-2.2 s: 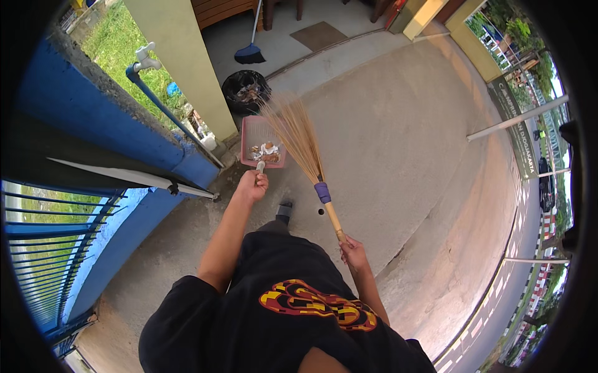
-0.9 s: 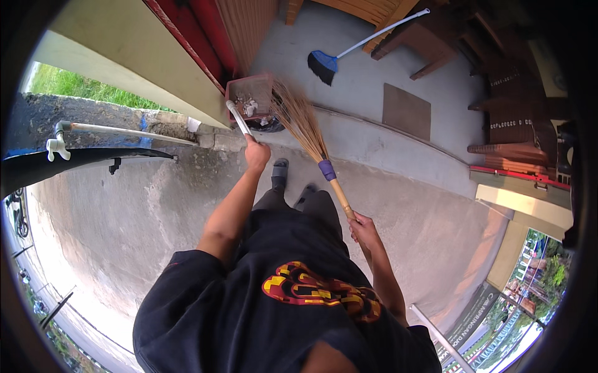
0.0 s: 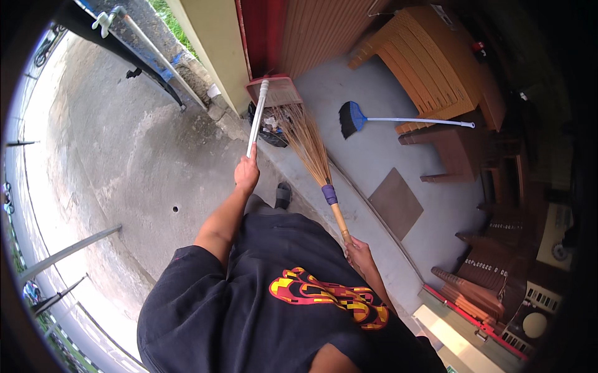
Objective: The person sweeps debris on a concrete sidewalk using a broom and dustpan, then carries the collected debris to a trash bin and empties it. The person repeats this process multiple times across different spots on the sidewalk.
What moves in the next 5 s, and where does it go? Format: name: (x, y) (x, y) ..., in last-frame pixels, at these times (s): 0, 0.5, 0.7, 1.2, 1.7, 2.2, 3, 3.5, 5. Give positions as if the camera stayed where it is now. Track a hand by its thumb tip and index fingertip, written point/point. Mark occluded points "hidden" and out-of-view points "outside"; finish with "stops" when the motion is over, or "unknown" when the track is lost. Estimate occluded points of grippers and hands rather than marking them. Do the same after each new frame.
straw broom with purple binding: (330, 194) (330, 194) (325, 194) (322, 199) (322, 205) (217, 192) (112, 156) (79, 135) (58, 77)
pink dustpan with white handle: (274, 93) (273, 95) (273, 95) (278, 94) (233, 108) (134, 208) (112, 208) (77, 180) (47, 111)
left hand: (250, 164)/(252, 143) (255, 155)/(245, 142) (262, 150)/(253, 143) (249, 155)/(241, 148) (221, 181)/(218, 184) (163, 233)/(167, 233) (119, 225)/(120, 221) (84, 185)/(87, 184) (48, 116)/(48, 115)
right hand: (345, 244)/(344, 236) (347, 243)/(344, 238) (342, 242)/(340, 236) (338, 246)/(335, 241) (345, 255)/(342, 248) (265, 214)/(263, 203) (127, 156)/(131, 155) (87, 132)/(90, 132) (59, 77)/(61, 78)

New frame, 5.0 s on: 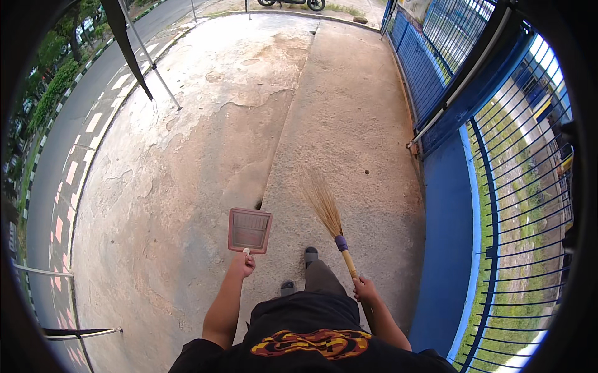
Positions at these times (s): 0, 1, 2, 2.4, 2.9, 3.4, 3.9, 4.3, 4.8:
straw broom with purple binding: (341, 242) (315, 96) (289, 42) (289, 37) (286, 45) (276, 45) (276, 49) (276, 46) (262, 45)
pink dustpan with white handle: (249, 230) (253, 92) (248, 43) (260, 36) (269, 45) (268, 44) (269, 43) (268, 42) (262, 44)
left hand: (246, 252)/(248, 253) (250, 102)/(252, 103) (242, 49)/(243, 49) (252, 40)/(252, 40) (263, 46)/(263, 46) (260, 45)/(260, 45) (259, 43)/(259, 44) (255, 42)/(255, 43) (254, 43)/(253, 44)
right hand: (353, 279)/(352, 282) (325, 110)/(326, 114) (292, 46)/(293, 48) (289, 39)/(289, 41) (282, 44)/(284, 46) (270, 40)/(273, 44) (273, 46)/(275, 49) (269, 42)/(270, 45) (261, 40)/(261, 43)

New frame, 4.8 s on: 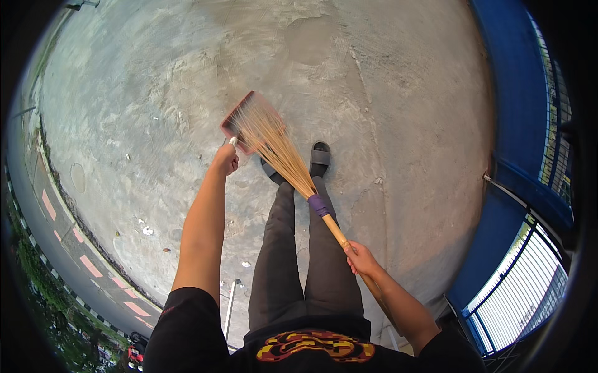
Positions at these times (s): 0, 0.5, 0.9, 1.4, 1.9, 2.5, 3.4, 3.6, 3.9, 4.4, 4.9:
straw broom with purple binding: (319, 205) (330, 166) (330, 146) (294, 8) outside hidden hidden hidden hidden hidden hidden
pink dustpan with white handle: (251, 122) (243, 123) (222, 137) (174, 79) (120, 25) (66, 44) (35, 76) hidden hidden (37, 75) (38, 76)
brown dry leaf: (269, 117) (241, 141) (231, 154) (196, 109) (150, 50) (89, 55) (51, 78) stops
left hand: (234, 149)/(234, 152) (226, 175)/(226, 178) (213, 180)/(218, 180) (169, 118)/(176, 115) (116, 62)/(122, 57) (65, 57)/(67, 54) (34, 84)/(35, 82) unknown
right hand: (346, 247)/(342, 243) (353, 222)/(351, 214) (362, 203)/(359, 208) (332, 55)/(336, 63) outside unknown

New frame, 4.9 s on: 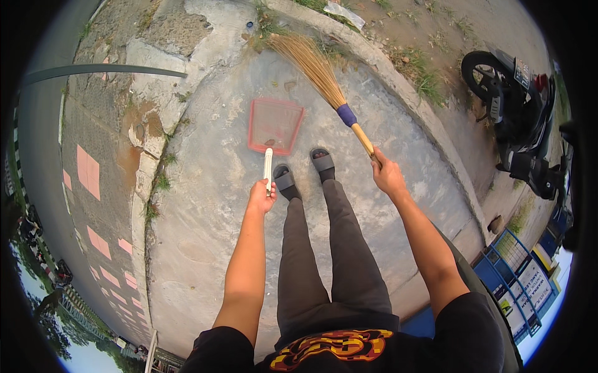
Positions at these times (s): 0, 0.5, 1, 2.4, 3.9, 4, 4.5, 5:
straw broom with purple binding: (347, 116) (327, 93) (340, 90) (368, 174) (359, 185) (369, 189) (358, 212) (356, 202)
pink dustpan with white handle: (275, 126) (273, 127) (275, 127) (270, 134) (283, 137) (283, 138) stops
brown dry leaf: (270, 142) (266, 141) (268, 142) (261, 147) (271, 149) (272, 149) (272, 151) (275, 154)
blue bottle cap: (249, 25) (262, 77) (274, 131) (252, 140) (258, 139) (259, 138) (259, 139) (262, 143)
yellowish leaf scraps: hidden hidden hidden hidden (303, 120) (304, 122) (299, 125) (289, 135)
right hand: (375, 162)/(375, 144) (359, 140)/(357, 123) (369, 140)/(368, 124) (385, 224)/(389, 205) (366, 234)/(373, 219) (371, 240)/(378, 224) (364, 258)/(370, 243) (364, 248)/(369, 234)

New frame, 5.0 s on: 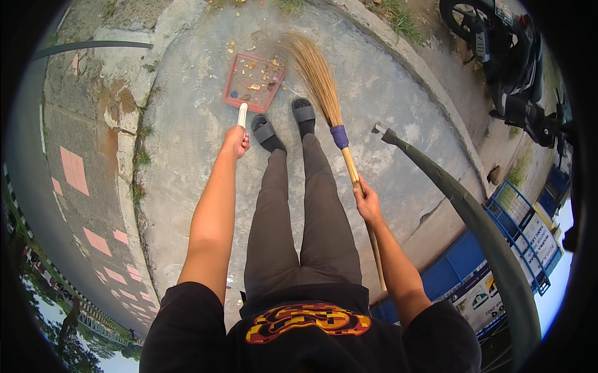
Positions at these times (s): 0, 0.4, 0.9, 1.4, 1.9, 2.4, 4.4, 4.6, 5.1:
straw broom with purple binding: (339, 136) (330, 86) (320, 55) (317, 76) (317, 109) (320, 98) (287, 31) (314, 97) (342, 101)
left hand: (244, 130)/(244, 130) (244, 131)/(244, 131) (253, 124)/(254, 124) (254, 121)/(256, 122) (250, 121)/(254, 122) (248, 125)/(250, 126) (250, 137)/(252, 137) stops
right hand: (356, 186)/(360, 171) (346, 137)/(351, 124) (338, 118)/(344, 98) (343, 140)/(346, 117) (349, 165)/(349, 141) (354, 143)/(352, 124) (339, 88)/(333, 67) (367, 142)/(357, 118) (389, 142)/(381, 120)

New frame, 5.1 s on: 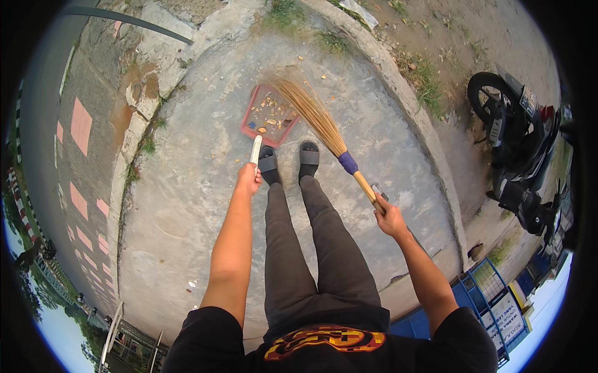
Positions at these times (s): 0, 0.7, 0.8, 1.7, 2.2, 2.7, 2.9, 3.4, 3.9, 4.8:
straw broom with purple binding: (348, 162) (359, 189) (365, 159) (366, 188) (345, 204) (344, 179) (325, 149) (330, 134) (332, 137) (327, 119)
pink dustpan with white handle: (271, 116) (274, 134) (274, 137) (271, 139) (271, 141) (270, 148) (269, 150) (265, 150) (258, 157) (234, 181)
blue bottle cap: (251, 125) (252, 141) (253, 142) (250, 144) (251, 146) (249, 153) (249, 154) (245, 155) (239, 165) (222, 194)
yellowish leaf scraps: (272, 111) (275, 131) (276, 133) (276, 134) (274, 137) (272, 144) (271, 146) (268, 146) (261, 153) (235, 175)
left hand: (255, 165)/(256, 165) (246, 185)/(247, 183) (247, 187)/(248, 184) (247, 188)/(247, 187) (246, 188)/(247, 187) (246, 189)/(246, 189) (244, 189)/(245, 189) (246, 189)/(247, 188) (239, 202)/(240, 202) (227, 231)/(228, 229)
right hand: (378, 212)/(377, 190) (370, 239)/(375, 224) (372, 216)/(379, 199) (364, 237)/(372, 224) (344, 254)/(353, 241) (332, 227)/(339, 217) (324, 192)/(331, 179) (331, 177)/(336, 168) (339, 193)/(348, 182) (341, 170)/(348, 159)

